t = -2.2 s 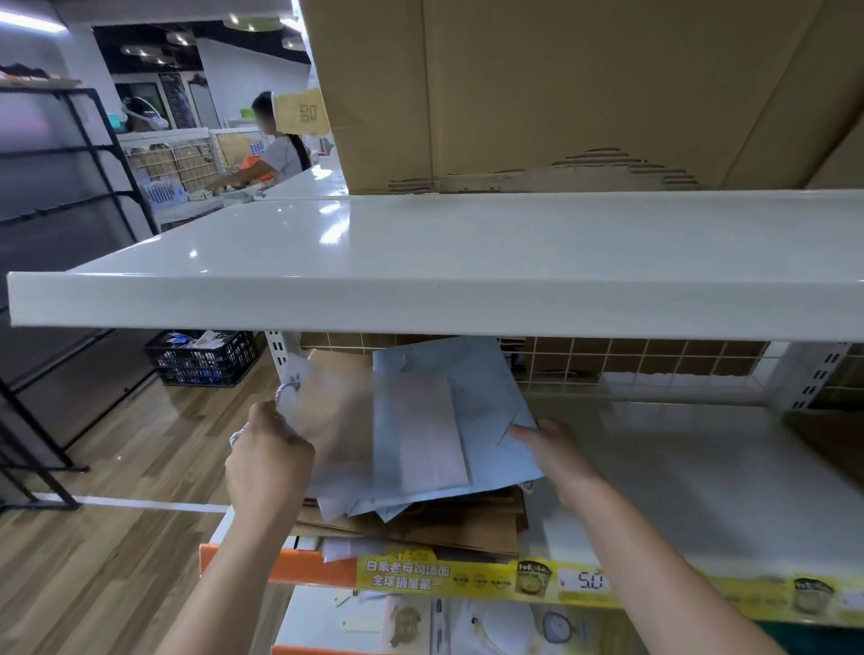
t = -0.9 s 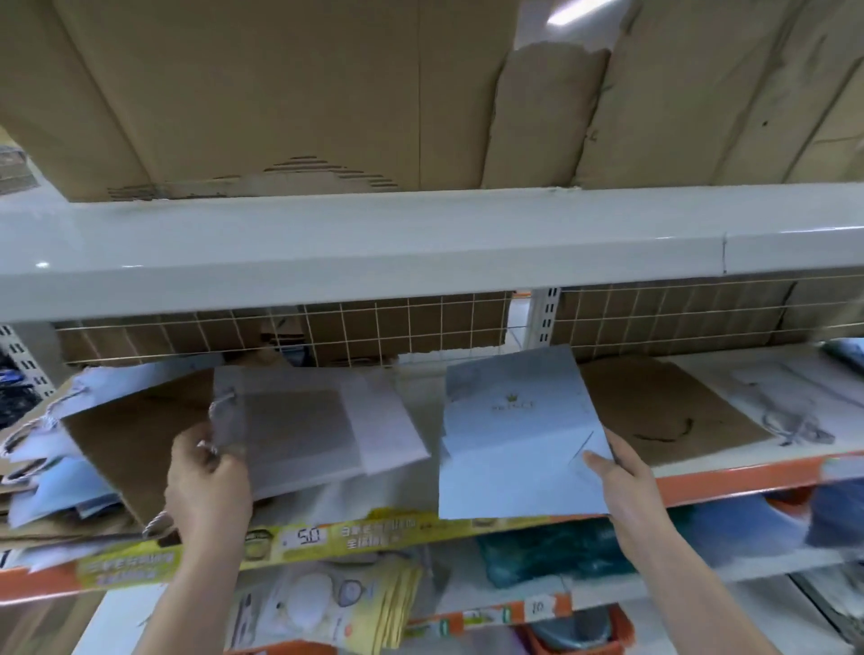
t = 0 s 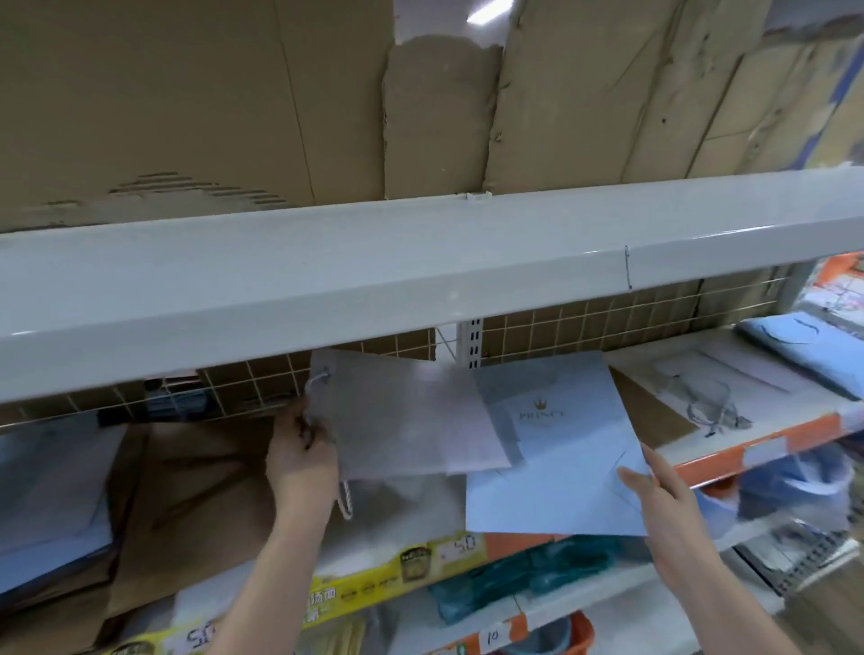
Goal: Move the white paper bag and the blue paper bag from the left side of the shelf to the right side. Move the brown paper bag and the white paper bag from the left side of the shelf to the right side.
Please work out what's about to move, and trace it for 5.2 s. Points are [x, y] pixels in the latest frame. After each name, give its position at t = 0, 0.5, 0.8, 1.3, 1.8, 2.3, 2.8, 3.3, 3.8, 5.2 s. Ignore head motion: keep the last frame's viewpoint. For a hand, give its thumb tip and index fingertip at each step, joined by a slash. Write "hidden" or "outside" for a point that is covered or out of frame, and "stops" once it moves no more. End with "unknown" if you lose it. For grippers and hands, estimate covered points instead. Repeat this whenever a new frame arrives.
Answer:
translucent white bag: [401, 416] [522, 427] [562, 428] [593, 368] [666, 349] [750, 349] [741, 373] [733, 380] stops
blue paper bag: [553, 446] [636, 435] [705, 434] [743, 402] [785, 367] [848, 350] [842, 352] [832, 349] stops
left hand: [316, 429]/[314, 402] [453, 428]/[447, 406] [502, 430]/[501, 412] [553, 366]/[531, 340] [619, 338]/[620, 314] [720, 352]/[705, 331] [731, 369]/[694, 364] [741, 382]/[707, 372] [766, 363]/[731, 349] [468, 530]/[443, 508]
right hand: [617, 468]/[630, 445] [708, 448]/[710, 418] [783, 447]/[784, 417] [814, 414]/[817, 393] [852, 381]/[844, 365] outside outside outside/[861, 350] [844, 352]/[823, 334] [559, 436]/[540, 409]

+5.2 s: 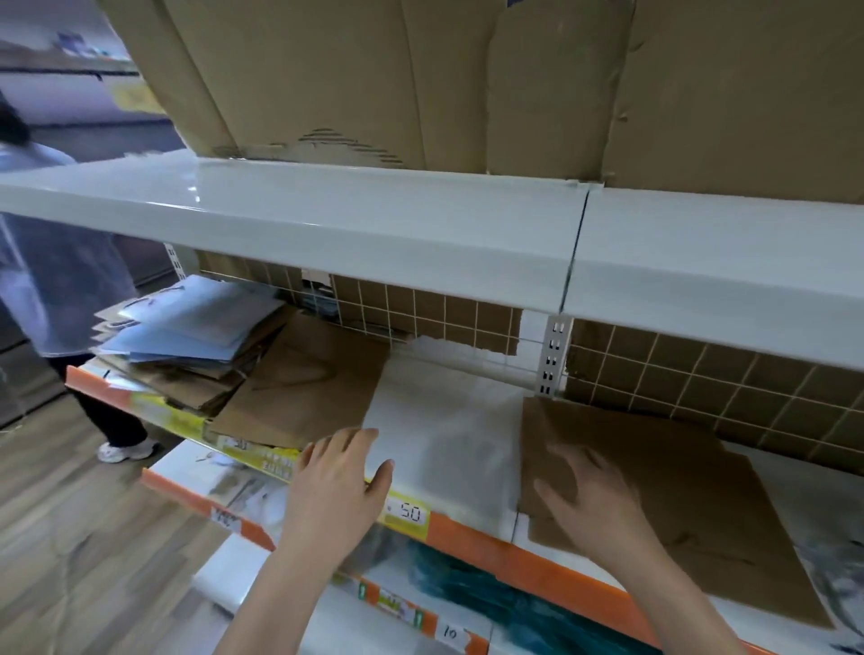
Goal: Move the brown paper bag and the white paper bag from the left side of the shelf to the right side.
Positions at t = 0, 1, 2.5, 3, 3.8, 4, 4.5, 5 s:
brown paper bag: [308, 385] [308, 385] [316, 403] [307, 401] [405, 492] [437, 518] [525, 528] [595, 518]
translucent white bag: [205, 311] [205, 311] [213, 315] [199, 303] [305, 361] [334, 378] [424, 364] [463, 376]
left hand: [384, 486]/[373, 455] [174, 399]/[178, 382] [147, 305]/[145, 300] [141, 299]/[134, 272] [231, 373]/[219, 343] [261, 389]/[248, 358] [364, 372]/[350, 340] [407, 384]/[401, 350]
right hand: [536, 474]/[543, 438] [314, 434]/[340, 412] [337, 410]/[376, 404] [327, 425]/[360, 411] [463, 550]/[472, 527] [510, 578]/[514, 563] [603, 571]/[627, 553] [667, 553]/[699, 550]

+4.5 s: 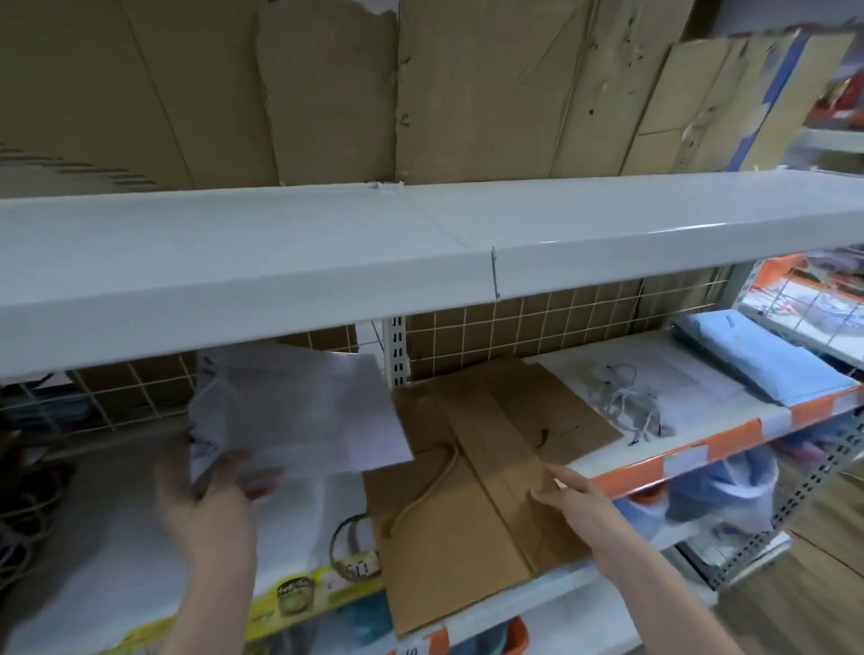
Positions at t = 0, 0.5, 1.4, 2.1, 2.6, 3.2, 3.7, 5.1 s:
brown paper bag: [466, 502] [498, 459] [549, 440] [536, 435] [531, 426] [493, 429] stops
translucent white bag: [297, 412] [373, 393] [525, 399] [532, 389] [537, 388] [630, 361] [713, 371] [729, 381]
left hand: [235, 458]/[197, 428] [298, 442]/[281, 408] [446, 466]/[437, 433] [453, 440]/[436, 409] [459, 429]/[437, 401] [548, 389]/[520, 374] [662, 404]/[632, 379] [470, 526]/[432, 507]
right hand: [533, 491]/[535, 468] [550, 451]/[558, 437] [588, 394]/[577, 392] [566, 452]/[541, 417] [565, 404]/[558, 399] [643, 383]/[636, 361] [715, 380]/[705, 357] [603, 432]/[589, 410]

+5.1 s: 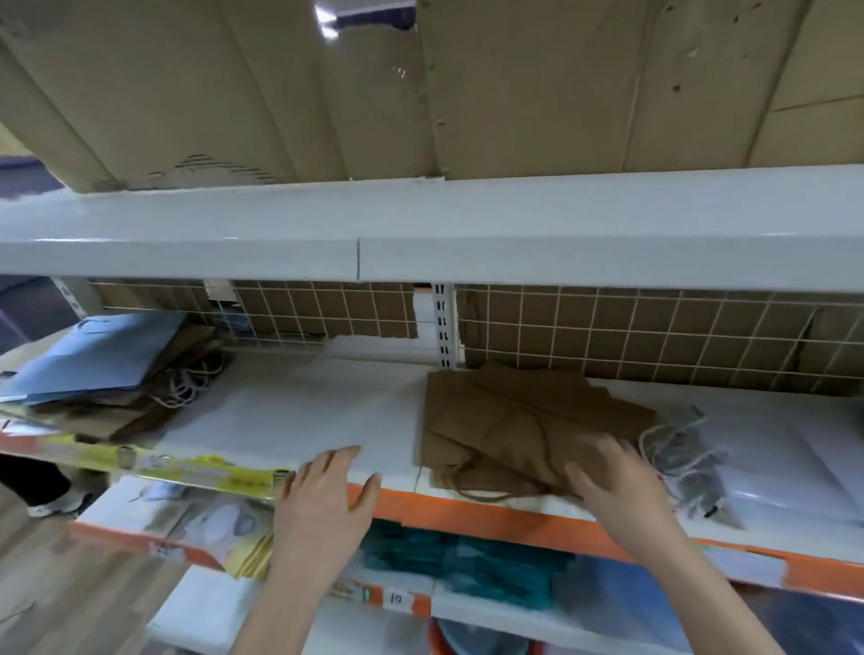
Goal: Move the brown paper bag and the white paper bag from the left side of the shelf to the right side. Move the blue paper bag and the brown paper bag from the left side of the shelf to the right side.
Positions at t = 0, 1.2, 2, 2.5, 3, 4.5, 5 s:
blue paper bag: [97, 355] [97, 355] [97, 355] [97, 355] [96, 354] [35, 350] [65, 361]
brown paper bag: hidden [182, 346] [182, 346] [182, 346] [179, 352] [188, 354] [224, 376]
left hand: [376, 482]/[357, 455] [112, 424]/[106, 408] [26, 381]/[26, 365] [84, 370]/[38, 375] [64, 356]/[48, 359] outside [25, 364]/[16, 343]
right hand: [568, 466]/[572, 440] [282, 410]/[294, 388] [163, 389]/[183, 369] [151, 371]/[173, 355] [140, 372]/[157, 370] [166, 362]/[203, 343] [210, 407]/[222, 377]

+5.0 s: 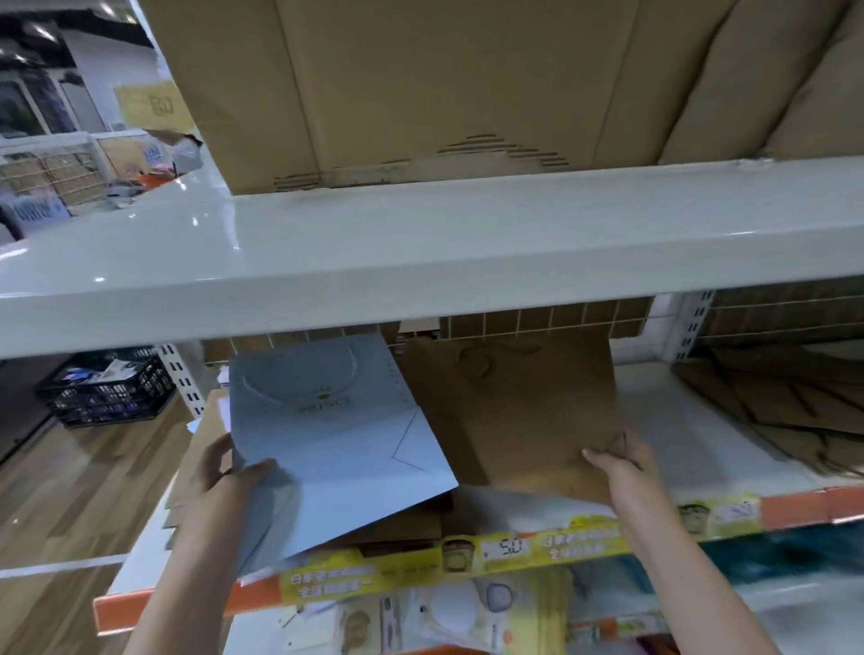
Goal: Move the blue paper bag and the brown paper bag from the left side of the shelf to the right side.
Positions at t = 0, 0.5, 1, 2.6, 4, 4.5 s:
blue paper bag: [331, 443] [510, 469] [621, 423] outside outside outside
brown paper bag: [510, 416] [667, 465] [782, 455] [857, 405] [804, 409] [804, 409]
left hand: [271, 462]/[253, 432] [455, 494]/[427, 466] [572, 430]/[538, 402] [847, 406]/[806, 375] outside outside
right hand: [579, 455]/[588, 413] [782, 503]/[779, 456] outside outside outside outside

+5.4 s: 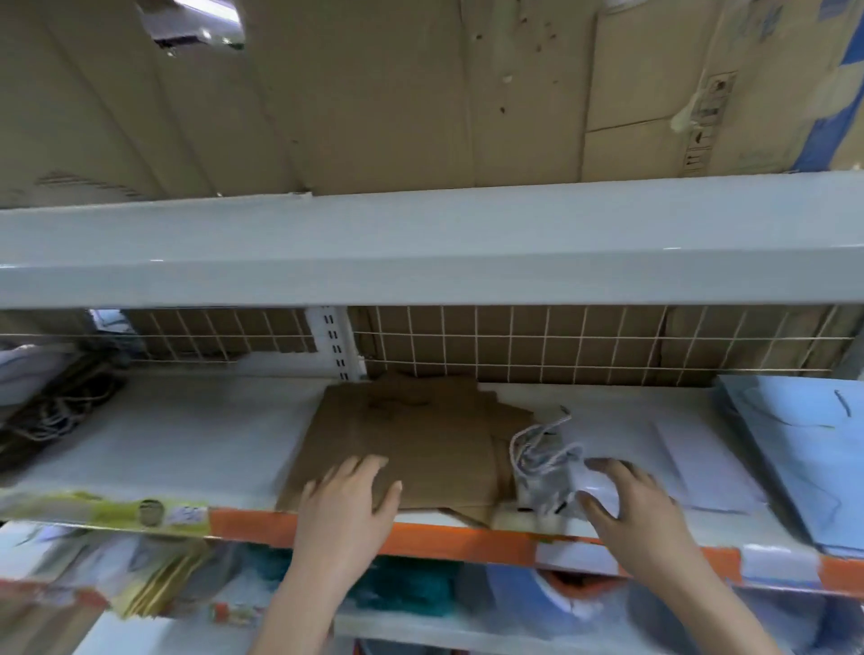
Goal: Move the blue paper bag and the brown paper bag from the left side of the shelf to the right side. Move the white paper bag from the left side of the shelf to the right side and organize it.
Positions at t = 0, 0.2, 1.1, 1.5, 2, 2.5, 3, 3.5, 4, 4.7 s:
translucent white bag: [30, 367] [30, 367] [30, 367] [30, 367] [30, 367] [30, 367] [30, 367] [7, 383] outside outside
translucent white bag: hidden hidden hidden hidden hidden hidden hidden hidden outside [1, 384]
left hand: [398, 474]/[390, 450] [303, 492]/[297, 470] [86, 479]/[82, 465] outside outside outside outside outside outside outside
right hand: [575, 489]/[583, 460] [499, 498]/[514, 469] [286, 441]/[292, 421] [146, 467]/[165, 444] [74, 465]/[102, 439] [53, 432]/[76, 413] [2, 410]/[36, 399] [7, 414]/[40, 404] outside/[28, 390] [29, 383]/[58, 363]

